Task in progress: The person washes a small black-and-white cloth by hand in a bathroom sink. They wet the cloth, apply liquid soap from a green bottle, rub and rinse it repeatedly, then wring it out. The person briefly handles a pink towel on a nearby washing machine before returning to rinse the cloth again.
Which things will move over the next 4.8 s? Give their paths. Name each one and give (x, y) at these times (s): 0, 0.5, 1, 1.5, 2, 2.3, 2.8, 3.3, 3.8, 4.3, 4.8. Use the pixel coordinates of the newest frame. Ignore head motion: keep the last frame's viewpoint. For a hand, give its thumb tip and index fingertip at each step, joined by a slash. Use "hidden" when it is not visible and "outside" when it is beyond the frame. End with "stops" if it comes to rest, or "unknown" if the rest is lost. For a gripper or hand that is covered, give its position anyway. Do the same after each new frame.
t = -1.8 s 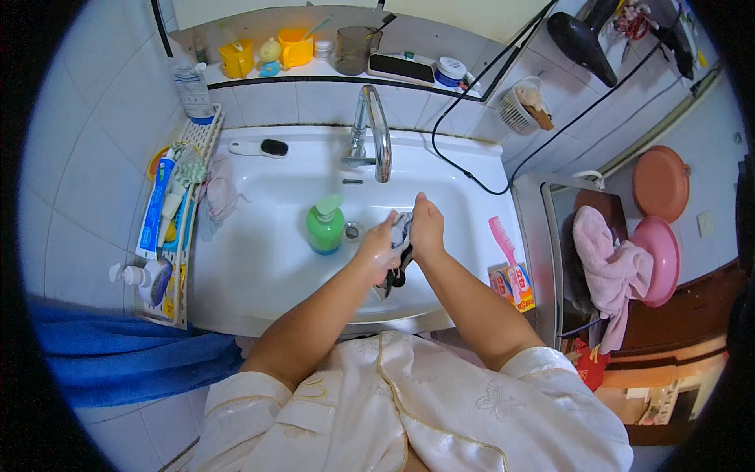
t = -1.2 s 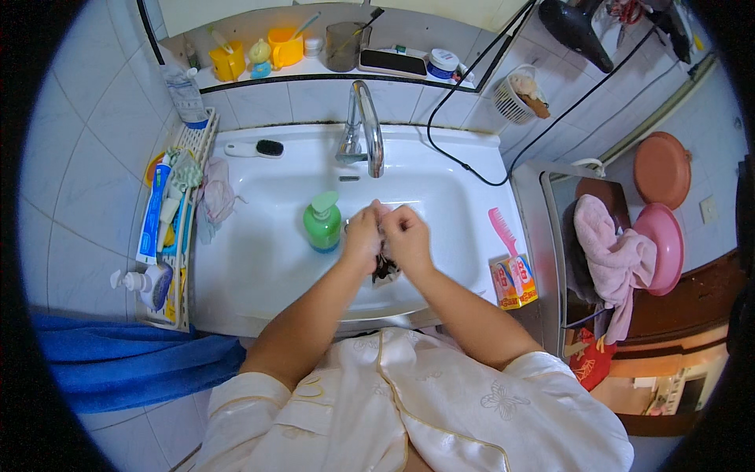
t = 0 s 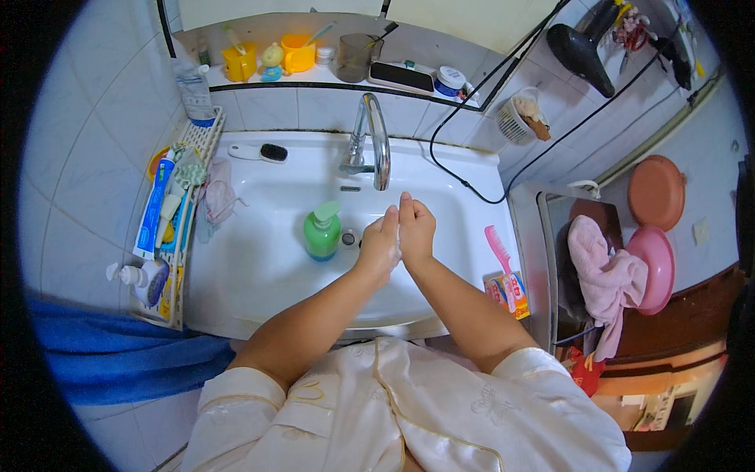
black-and-white cloth: (399, 242) (396, 255) (406, 245) (393, 242) (400, 258) (387, 260) (388, 272) (382, 262) (389, 248) (406, 242) (399, 236)
left hand: (393, 206)/(402, 227) (387, 223)/(396, 242) (413, 224)/(421, 233) (387, 214)/(385, 223) (398, 218)/(405, 232) (383, 215)/(390, 230) (389, 210)/(390, 229) (379, 205)/(389, 223) (373, 211)/(381, 222) (400, 264)/(396, 249) (374, 226)/(379, 224)
right hand: (404, 194)/(399, 220) (429, 203)/(412, 219) (437, 217)/(396, 224) (417, 224)/(406, 224) (404, 212)/(401, 227) (389, 212)/(385, 230) (399, 206)/(391, 224) (392, 211)/(388, 221) (403, 237)/(395, 238) (452, 207)/(436, 208) (463, 216)/(452, 217)

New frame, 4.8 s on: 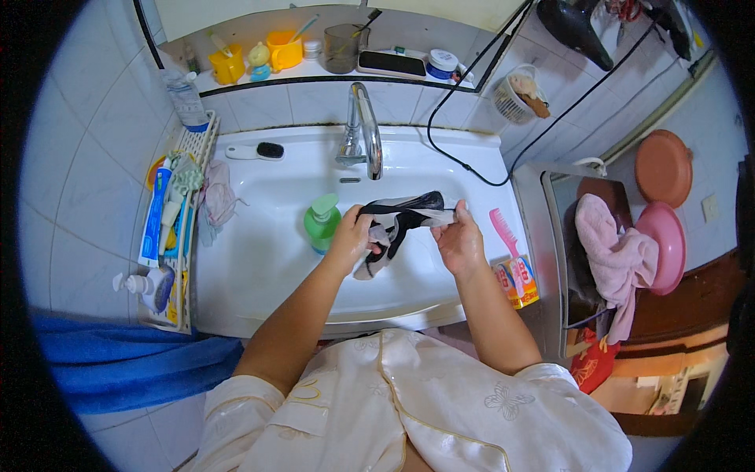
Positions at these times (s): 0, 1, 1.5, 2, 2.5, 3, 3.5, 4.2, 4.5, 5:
black-and-white cloth: (399, 224) (395, 232) (394, 231) (381, 235) (395, 233) (390, 240) (393, 229) (384, 231) (383, 221) (371, 218)
left hand: (372, 216)/(377, 213) (354, 221)/(353, 209) (391, 233)/(392, 229) (346, 200)/(352, 204) (330, 226)/(333, 209) (320, 215)/(313, 203) (309, 236)/(313, 220) (369, 206)/(379, 214) (362, 199)/(368, 205) (335, 189)/(332, 188)
right hand: (463, 200)/(452, 201) (453, 216)/(450, 217) (385, 247)/(384, 233) (424, 232)/(426, 225) (465, 223)/(468, 217) (476, 216)/(474, 209) (492, 203)/(486, 197) (407, 213)/(395, 201) (424, 203)/(412, 198) (389, 195)/(366, 192)

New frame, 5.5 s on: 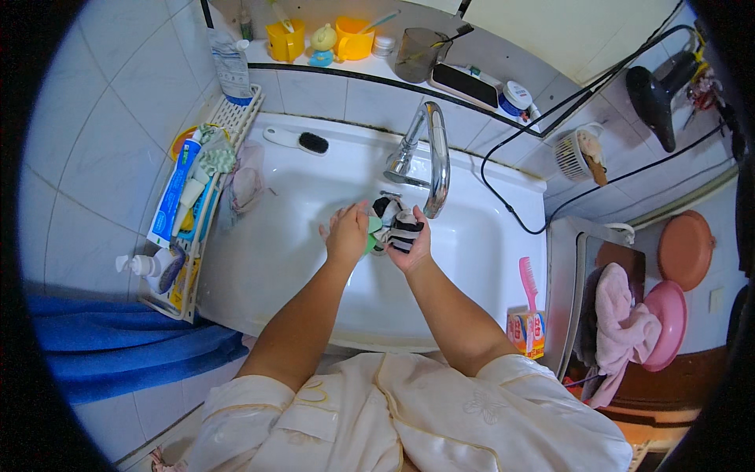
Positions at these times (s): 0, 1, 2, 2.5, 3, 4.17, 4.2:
black-and-white cloth: (399, 225) (426, 253) (415, 260) (410, 261) (407, 257) (428, 258) (430, 253)
green pump soap bottle: (372, 234) (355, 236) stops
left hand: (362, 215)/(362, 205) (407, 235)/(401, 221) (428, 239)/(436, 249) (422, 240)/(434, 247) (398, 221)/(412, 231) (418, 225)/(424, 234) (418, 228)/(425, 236)
right hand: (416, 208)/(396, 204) (448, 228)/(424, 220) (438, 240)/(424, 238) (425, 243)/(423, 229) (423, 259)/(421, 259) (439, 243)/(435, 236) (444, 239)/(443, 227)

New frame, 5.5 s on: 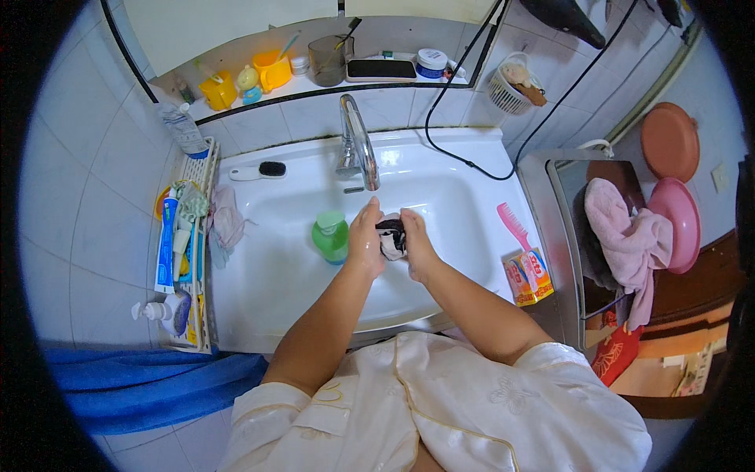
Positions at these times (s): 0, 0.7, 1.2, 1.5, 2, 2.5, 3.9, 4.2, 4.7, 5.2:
black-and-white cloth: (392, 238) (390, 246) (388, 251) (385, 227) (390, 217) hidden (381, 212) (380, 222) (379, 238) (390, 218)
left hand: (373, 201)/(383, 208) (372, 205)/(384, 218) (370, 215)/(389, 224) (369, 193)/(360, 186) (381, 186)/(371, 179) (362, 201)/(373, 201) (368, 191)/(378, 195) (361, 190)/(369, 189) (362, 194)/(373, 192) (375, 211)/(385, 212)
right hand: (407, 211)/(395, 221) (383, 217)/(393, 230) (388, 208)/(397, 225) (396, 206)/(372, 214) (395, 196)/(381, 200) (373, 200)/(380, 195) (382, 191)/(365, 199) (367, 191)/(360, 197) (369, 195)/(367, 199) (395, 188)/(384, 191)

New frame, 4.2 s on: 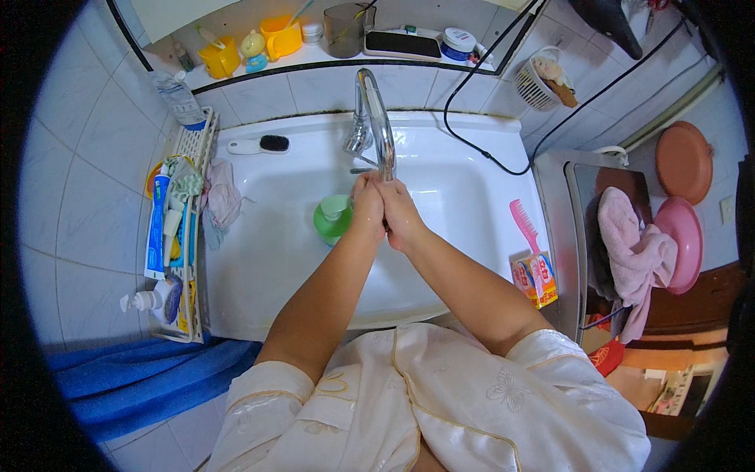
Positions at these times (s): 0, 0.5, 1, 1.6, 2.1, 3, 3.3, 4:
black-and-white cloth: (390, 210) (387, 227) (400, 207) (392, 215) (389, 215) (390, 218) (386, 203) (365, 225)
green pump soap bottle: (333, 219) (333, 219) (333, 219) (333, 219) (333, 219) (333, 219) (333, 219) (338, 234)
left hand: (371, 173)/(380, 173) (373, 178)/(384, 177) (385, 198)/(395, 200) (383, 212)/(381, 188) (369, 193)/(370, 182) (377, 190)/(375, 195) (382, 187)/(384, 186) (339, 187)/(337, 190)
right hand: (379, 176)/(370, 182) (381, 181)/(377, 184) (409, 175)/(396, 177) (405, 215)/(406, 196) (403, 207)/(403, 199) (409, 211)/(395, 190) (403, 198)/(395, 184) (376, 215)/(370, 197)

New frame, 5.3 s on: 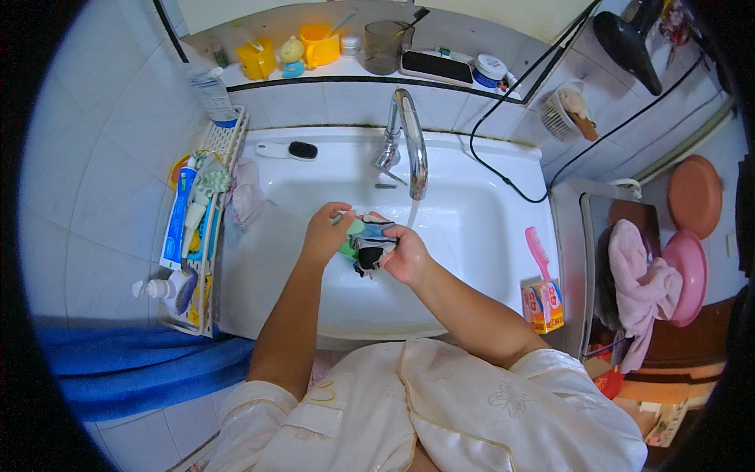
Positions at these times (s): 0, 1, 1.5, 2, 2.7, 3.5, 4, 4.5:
black-and-white cloth: (370, 244) (375, 244) (336, 238) (339, 235) (368, 245) (385, 283) (415, 268) (386, 297)
green pump soap bottle: (346, 242) (294, 96) (196, 105) (193, 110) stops
left hand: (351, 215)/(347, 210) (272, 49)/(264, 47) (182, 55)/(175, 58) (177, 72)/(171, 72) (352, 220)/(359, 227) (374, 218)/(386, 233) (377, 222)/(384, 230) (386, 226)/(398, 235)
right hand: (386, 230)/(370, 215) (392, 230)/(375, 211) (356, 217)/(339, 198) (356, 217)/(337, 198) (382, 223)/(367, 211) (375, 234)/(382, 247) (356, 262)/(372, 269) (367, 253)/(379, 262)

